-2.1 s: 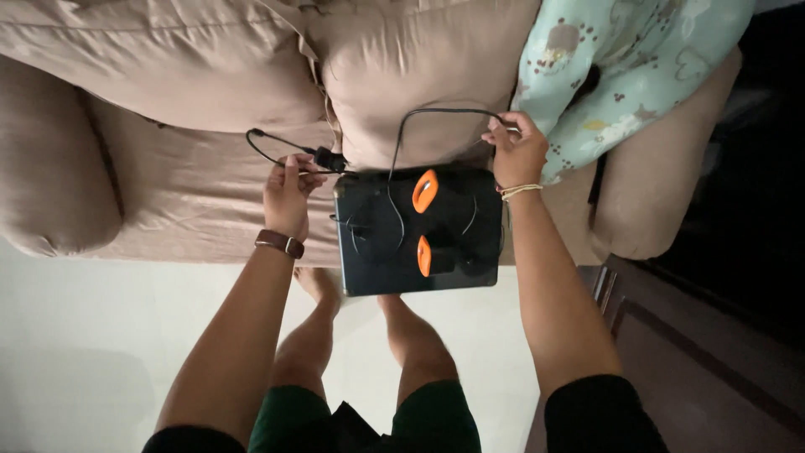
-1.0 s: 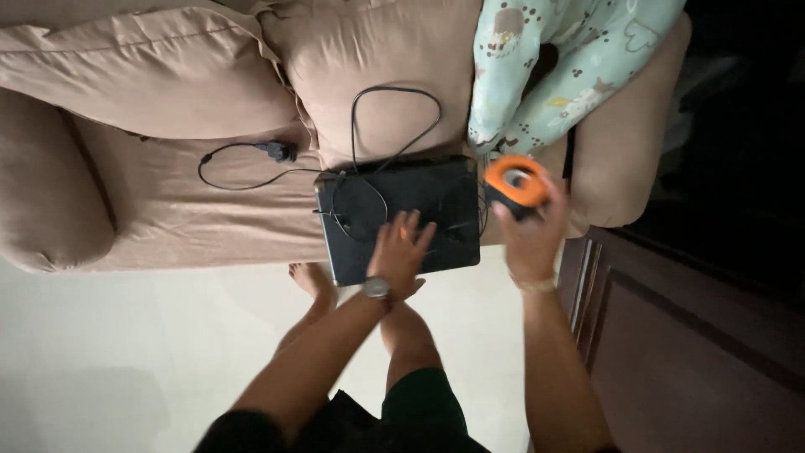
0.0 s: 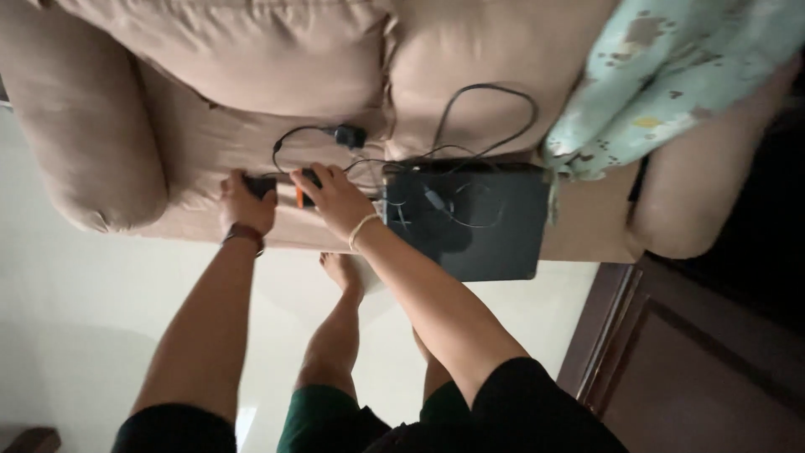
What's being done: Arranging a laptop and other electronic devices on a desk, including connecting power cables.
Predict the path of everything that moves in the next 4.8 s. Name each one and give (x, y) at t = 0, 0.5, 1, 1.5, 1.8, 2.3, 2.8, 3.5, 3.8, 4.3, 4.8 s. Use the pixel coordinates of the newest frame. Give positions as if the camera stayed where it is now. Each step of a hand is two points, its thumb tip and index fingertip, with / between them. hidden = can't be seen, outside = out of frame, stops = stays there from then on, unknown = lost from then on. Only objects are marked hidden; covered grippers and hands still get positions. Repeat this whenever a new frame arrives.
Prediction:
black briefcase-style case: (468, 223) (468, 223) (468, 223) (463, 223) (461, 223) (488, 258) (612, 405) outside hidden outside hidden
orange and black speaker: (306, 187) (327, 176) (333, 182) (333, 182) (333, 182) (333, 182) (333, 182) hidden hidden hidden hidden
orange and black speaker: (258, 187) (271, 184) (278, 188) (278, 188) (278, 188) (278, 188) (278, 188) hidden hidden hidden hidden
thin black speaker cable: (438, 201) (438, 201) (437, 211) (307, 109) (341, 123) (341, 123) hidden hidden hidden hidden hidden
left hand: (272, 197)/(245, 175) (316, 207)/(290, 163) (432, 218)/(444, 205) (301, 151)/(260, 135) (385, 234)/(363, 229) (448, 268)/(425, 232) (499, 384)/(469, 321) outside unknown
right hand: (312, 205)/(290, 179) (327, 194)/(318, 180) (467, 246)/(485, 230) (521, 251)/(538, 254) (518, 247)/(527, 238) (547, 312)/(548, 281) (718, 409)/(679, 379) outside outside outside unknown

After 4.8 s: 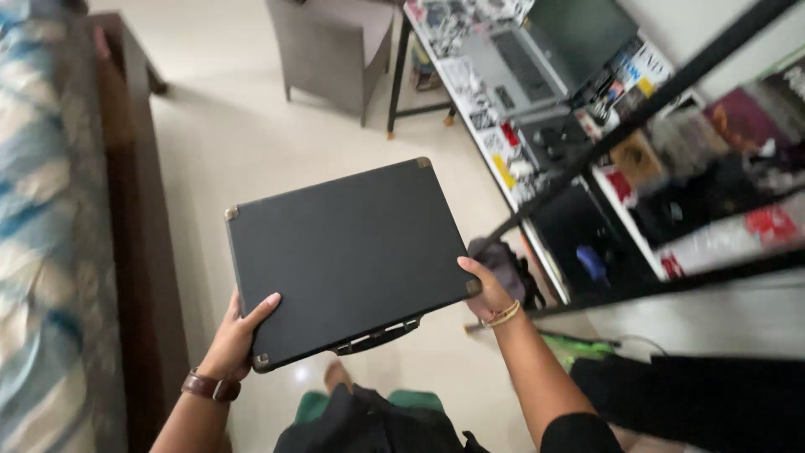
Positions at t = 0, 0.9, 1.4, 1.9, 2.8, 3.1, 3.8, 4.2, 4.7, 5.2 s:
black briefcase-style case: (350, 263) outside outside outside outside outside outside outside stops
small yellow object: hidden outside hidden hidden hidden hidden (523, 19) (521, 25) hidden hidden
left hand: (274, 293)/(265, 272) outside/(359, 10) outside outside outside outside outside outside outside outside
right hand: (459, 259)/(442, 253) outside/(474, 11) outside outside outside outside (494, 30)/(493, 32) (499, 35)/(501, 42) outside outside

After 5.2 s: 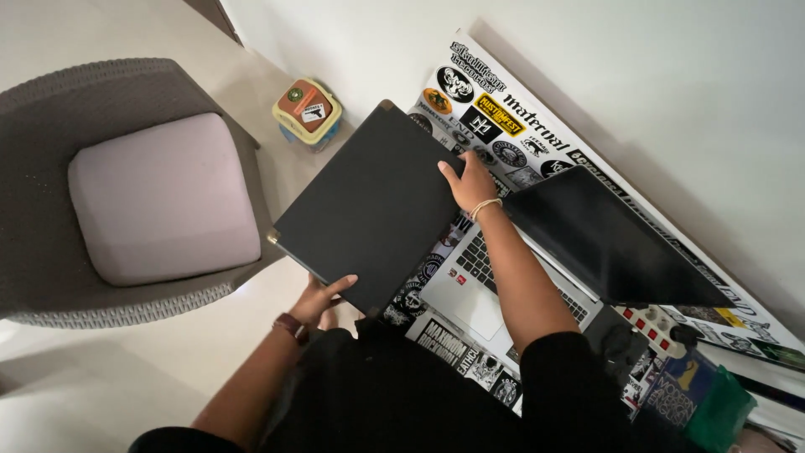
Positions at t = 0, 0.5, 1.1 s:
left hand: (360, 271)/(328, 256) (335, 274)/(325, 285) (314, 234)/(308, 217)
right hand: (440, 163)/(459, 163) (442, 165)/(459, 158) (472, 262)/(497, 247)

